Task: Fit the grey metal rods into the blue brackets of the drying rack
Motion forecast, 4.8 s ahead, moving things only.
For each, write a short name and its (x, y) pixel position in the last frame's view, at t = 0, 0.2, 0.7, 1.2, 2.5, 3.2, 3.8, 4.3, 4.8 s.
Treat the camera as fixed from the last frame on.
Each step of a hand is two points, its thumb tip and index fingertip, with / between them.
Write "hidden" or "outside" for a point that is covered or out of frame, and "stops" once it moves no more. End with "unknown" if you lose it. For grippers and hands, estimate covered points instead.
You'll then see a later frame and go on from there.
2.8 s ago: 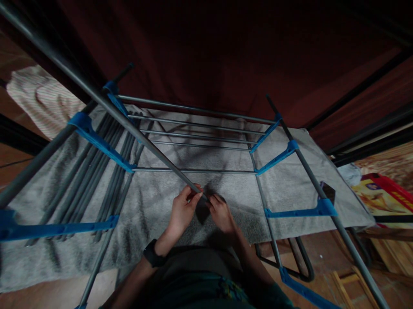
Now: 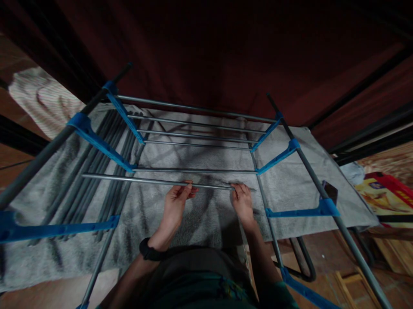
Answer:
grey metal rod: (177, 183) (179, 183) (183, 184) (182, 190) (191, 193) (206, 188) (209, 188) (214, 188) (213, 188)
left hand: (192, 185)/(191, 184) (190, 185)/(190, 186) (197, 192)/(197, 193) (193, 199)/(204, 190) (191, 200)/(200, 193) (182, 195)/(189, 190) stops
right hand: (235, 192)/(230, 185) (233, 192)/(229, 186) (230, 192)/(225, 188) (230, 194)/(225, 191) (231, 189)/(231, 191) (240, 187)/(241, 188) (233, 188)/(235, 192) (239, 187)/(239, 190) (237, 188)/(238, 187)

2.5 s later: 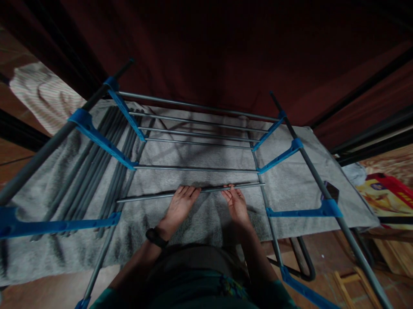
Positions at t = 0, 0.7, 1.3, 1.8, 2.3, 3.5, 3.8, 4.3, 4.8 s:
grey metal rod: (192, 191) (207, 187) (210, 187) (215, 187) (214, 187) (218, 187) (218, 187) (217, 185) (215, 185)
left hand: (192, 198)/(201, 191) (183, 193)/(190, 188) (184, 193)/(191, 187) (183, 192)/(190, 187) (182, 193)/(189, 188) (183, 193)/(189, 189) (182, 193)/(188, 188) (169, 189)/(172, 183) (168, 189)/(173, 184)
right hand: (232, 188)/(232, 190) (242, 186)/(242, 187) (234, 187)/(236, 191) (240, 186)/(240, 189) (239, 187)/(239, 186) (236, 187)/(238, 191) stops

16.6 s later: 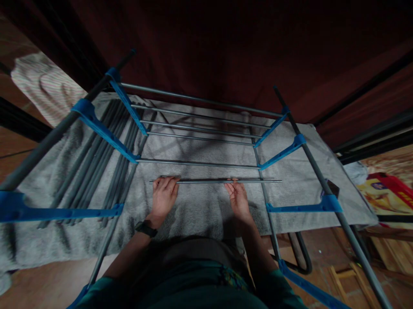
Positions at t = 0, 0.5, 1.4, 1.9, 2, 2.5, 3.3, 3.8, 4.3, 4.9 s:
grey metal rod: (216, 181) (215, 182) (214, 183) (211, 182) (208, 182) (199, 180) (199, 180) (197, 178) (193, 177) (189, 172)
left hand: (178, 185)/(180, 180) (180, 188)/(183, 183) (181, 191)/(187, 183) (180, 190)/(185, 183) (178, 189)/(182, 183) (166, 185)/(169, 180) (171, 186)/(174, 180) (157, 180)/(158, 177) (146, 175)/(134, 166) (137, 165)/(97, 153)
right hand: (234, 183)/(236, 185) (234, 183)/(236, 185) (234, 183)/(236, 185) (237, 183)/(237, 182) (237, 183)/(238, 182) (247, 181)/(249, 180) (249, 181)/(251, 181) (251, 181)/(251, 180) (256, 183)/(257, 183) (254, 185)/(259, 184)

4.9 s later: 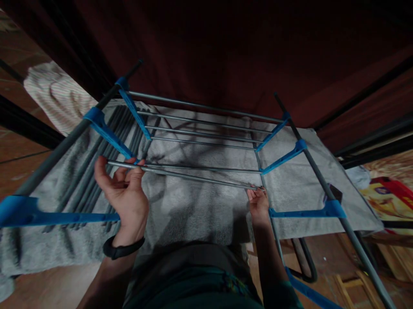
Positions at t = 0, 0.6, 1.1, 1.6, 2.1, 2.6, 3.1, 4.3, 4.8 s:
grey metal rod: (192, 177) (170, 169) (154, 159) (154, 120) (233, 161) (200, 180) (196, 183) (206, 183) (208, 184)
left hand: (143, 170)/(106, 159) (160, 165)/(144, 150) (180, 172)/(174, 160) (191, 182)/(190, 171) (182, 184)/(187, 176) (170, 188)/(179, 181) (171, 190)/(181, 183) (160, 188)/(160, 182) (163, 189)/(165, 182)
right hand: (257, 189)/(262, 189) (245, 191)/(246, 188) (218, 195)/(220, 195) (210, 199)/(209, 196) (223, 190)/(221, 188) (230, 188)/(229, 185) (241, 187)/(241, 184) (261, 183)/(260, 183) (253, 186)/(252, 184)

